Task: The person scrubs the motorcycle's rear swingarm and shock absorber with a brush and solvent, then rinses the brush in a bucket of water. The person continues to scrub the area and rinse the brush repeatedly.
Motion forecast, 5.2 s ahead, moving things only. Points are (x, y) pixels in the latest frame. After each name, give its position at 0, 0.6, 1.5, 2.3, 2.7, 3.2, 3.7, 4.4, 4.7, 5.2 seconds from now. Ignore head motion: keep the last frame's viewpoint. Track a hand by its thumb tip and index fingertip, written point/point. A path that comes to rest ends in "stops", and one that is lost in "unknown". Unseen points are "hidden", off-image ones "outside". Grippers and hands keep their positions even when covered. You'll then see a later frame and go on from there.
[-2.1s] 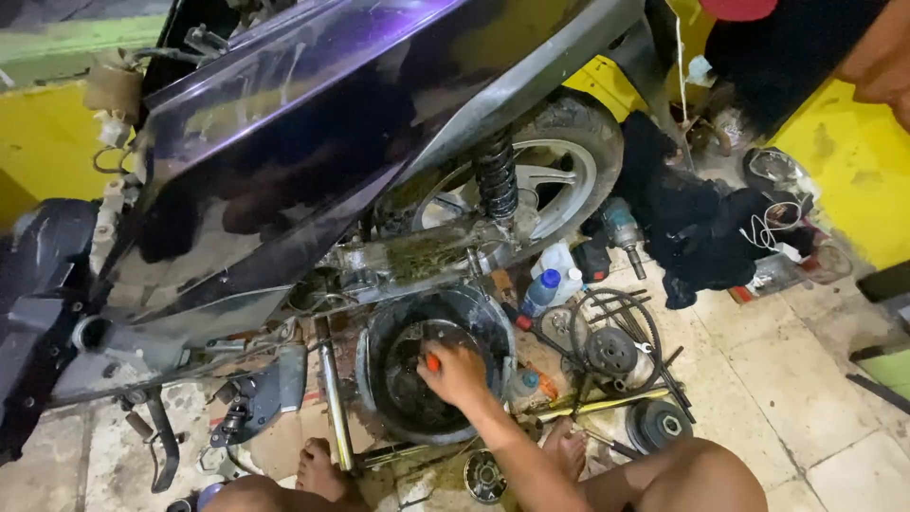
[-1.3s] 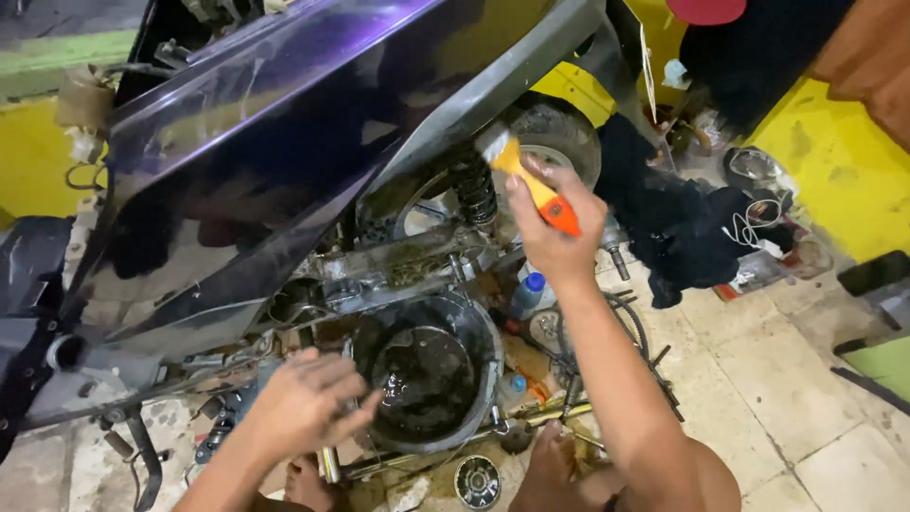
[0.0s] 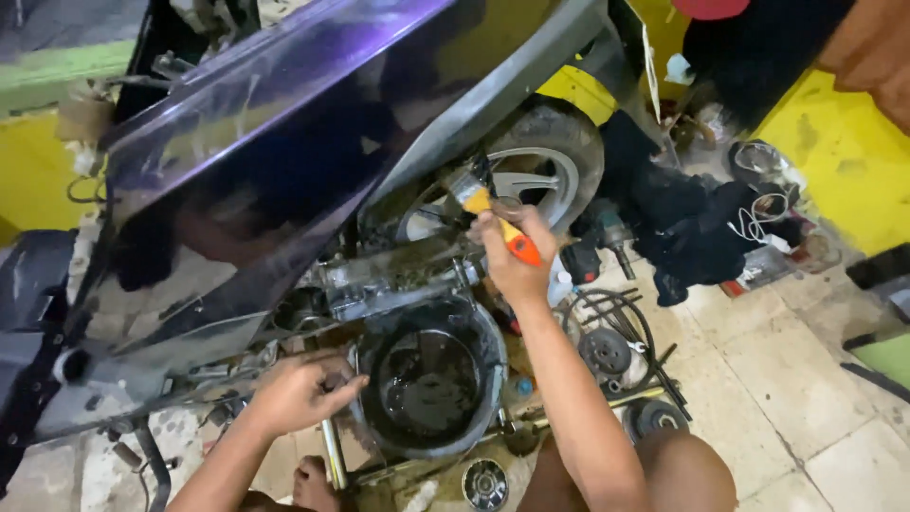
yellow and orange paintbrush: (493, 218) (480, 219) (481, 228) (460, 225) (522, 196) (502, 217) (512, 218) (519, 214) (512, 218) (505, 223)
left hand: (360, 384)/(304, 398) (355, 376)/(323, 398) (357, 374)/(317, 395) (359, 378)/(321, 399) (360, 378)/(330, 393) (356, 376)/(308, 399) stops
right hand: (494, 210)/(499, 218) (472, 213)/(479, 225) (475, 214)/(481, 223) (453, 213)/(459, 215) (508, 190)/(521, 199) (493, 221)/(501, 226) (496, 210)/(503, 213) (504, 208)/(514, 210) (493, 210)/(504, 217) (492, 208)/(502, 216)

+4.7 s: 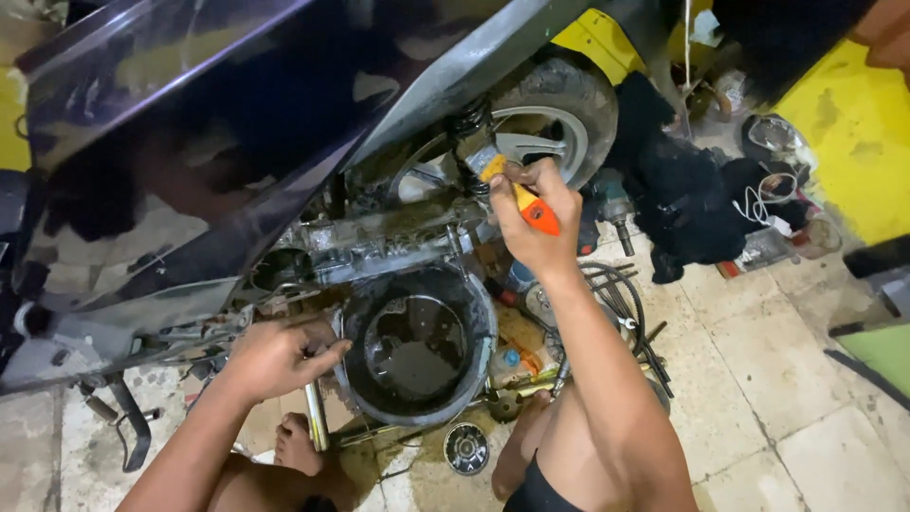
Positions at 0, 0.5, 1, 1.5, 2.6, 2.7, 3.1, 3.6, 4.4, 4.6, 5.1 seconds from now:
yellow and orange paintbrush: (516, 191) (508, 195) (533, 186) (522, 186) (494, 210) (510, 205) (496, 219) (494, 231) (513, 234) (516, 226) (487, 240)
right hand: (496, 180)/(507, 189) (495, 178)/(505, 187) (520, 178)/(529, 178) (497, 182)/(504, 186) (478, 206)/(490, 215) (488, 196)/(498, 206) (482, 212)/(486, 219) (484, 221)/(494, 231) (505, 224)/(510, 232) (509, 220)/(513, 226) (482, 233)/(491, 243)

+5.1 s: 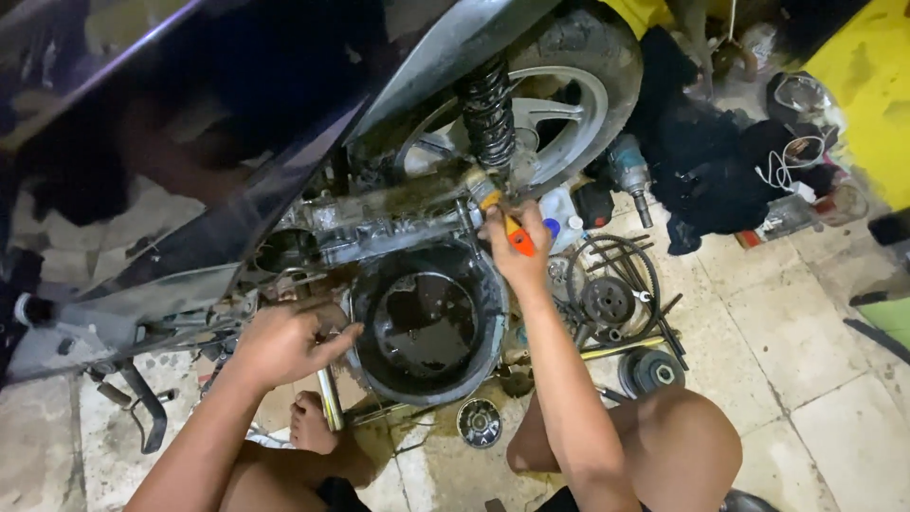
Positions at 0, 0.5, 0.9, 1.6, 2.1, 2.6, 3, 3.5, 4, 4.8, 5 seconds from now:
yellow and orange paintbrush: (499, 212) (522, 207) (493, 215) (506, 210) (528, 217) (516, 217) (522, 217) (536, 209) (531, 212) (558, 199) (554, 190)
left hand: (358, 326)/(297, 352) (359, 330)/(301, 351) (361, 330)/(307, 355) (347, 331)/(317, 347) (364, 324)/(308, 352) (359, 330)/(306, 353) (350, 332)/(311, 350) (356, 328)/(301, 356) (359, 328)/(301, 356) (359, 327)/(318, 346) (363, 327)/(331, 341)
right hand: (494, 205)/(503, 215) (510, 202)/(523, 209) (477, 211)/(487, 218) (483, 194)/(490, 189) (510, 188)/(511, 192) (501, 189)/(503, 191) (503, 190)/(507, 192) (516, 183)/(520, 184) (506, 183)/(509, 186) (543, 184)/(539, 188) (540, 177)/(536, 185)

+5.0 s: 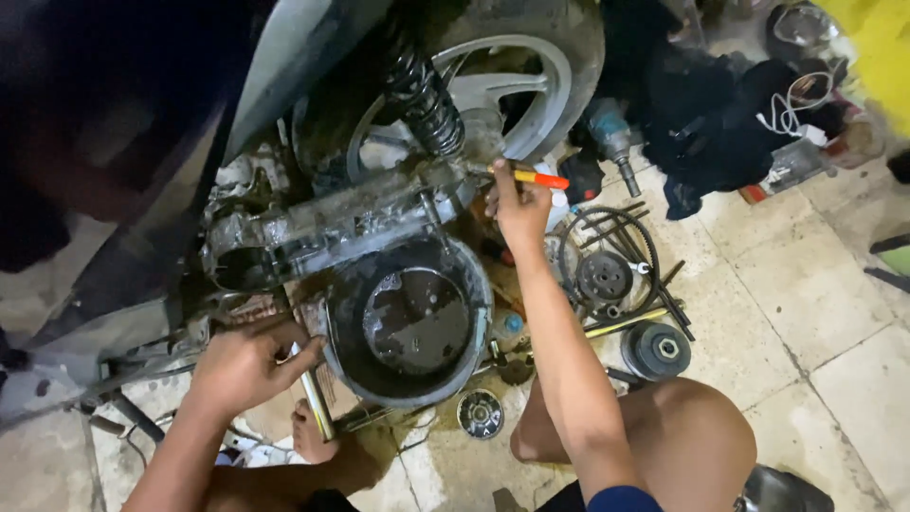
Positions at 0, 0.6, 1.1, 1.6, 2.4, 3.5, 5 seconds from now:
yellow and orange paintbrush: (518, 175) (506, 179) (502, 185) (503, 183) (489, 214) (474, 212) (480, 197)
left hand: (324, 343)/(292, 361) (322, 347)/(273, 372) (327, 353)/(280, 373) (322, 355)/(289, 367) (319, 356)/(283, 369) (323, 344)/(301, 355) (323, 343)/(299, 353)
right hand: (500, 163)/(499, 172) (487, 167)/(487, 172) (485, 170)/(485, 178) (488, 169)/(484, 168) (468, 189)/(465, 182) (457, 195)/(447, 188) (458, 177)/(446, 173)

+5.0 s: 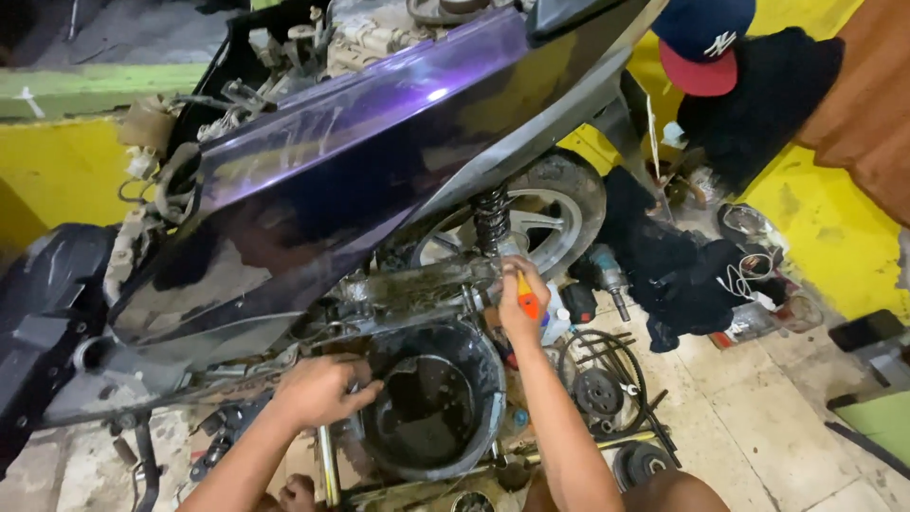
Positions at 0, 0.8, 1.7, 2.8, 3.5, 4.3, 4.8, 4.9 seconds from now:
yellow and orange paintbrush: (522, 289) (517, 261) (523, 292) (504, 278) (507, 285) (463, 257) (430, 392) (421, 407)
left hand: (379, 387)/(354, 395) (379, 388)/(341, 402) (384, 392)/(339, 407) (376, 397)/(363, 394) (380, 396)/(352, 400) (378, 397)/(350, 402) (377, 395)/(363, 391) (381, 393)/(358, 396)
right hand: (508, 272)/(499, 268) (501, 241)/(493, 235) (511, 286)/(506, 281) (494, 272)/(492, 281) (500, 275)/(494, 276) (451, 268)/(466, 260) (425, 400)/(428, 395) (413, 418)/(417, 417)

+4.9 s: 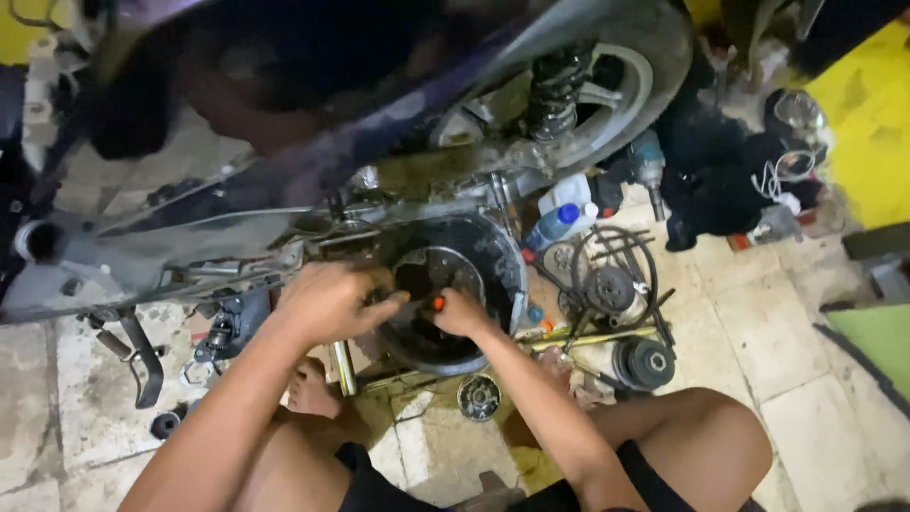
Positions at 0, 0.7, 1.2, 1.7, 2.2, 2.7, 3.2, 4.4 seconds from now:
yellow and orange paintbrush: (437, 303) (480, 295) stops
left hand: (406, 302)/(377, 302) (388, 304)/(366, 296) (387, 303)/(359, 298) (400, 308)/(380, 306) (407, 303)/(378, 305) (404, 299)/(380, 300) (402, 307)/(377, 305) (401, 291)/(379, 293)
right hand: (427, 312)/(431, 311) (625, 296)/(626, 290) (555, 351)/(559, 347) (451, 285)/(452, 285) (401, 310)/(405, 318) (414, 317)/(421, 321) (410, 321)/(419, 320) (419, 300)/(434, 305)

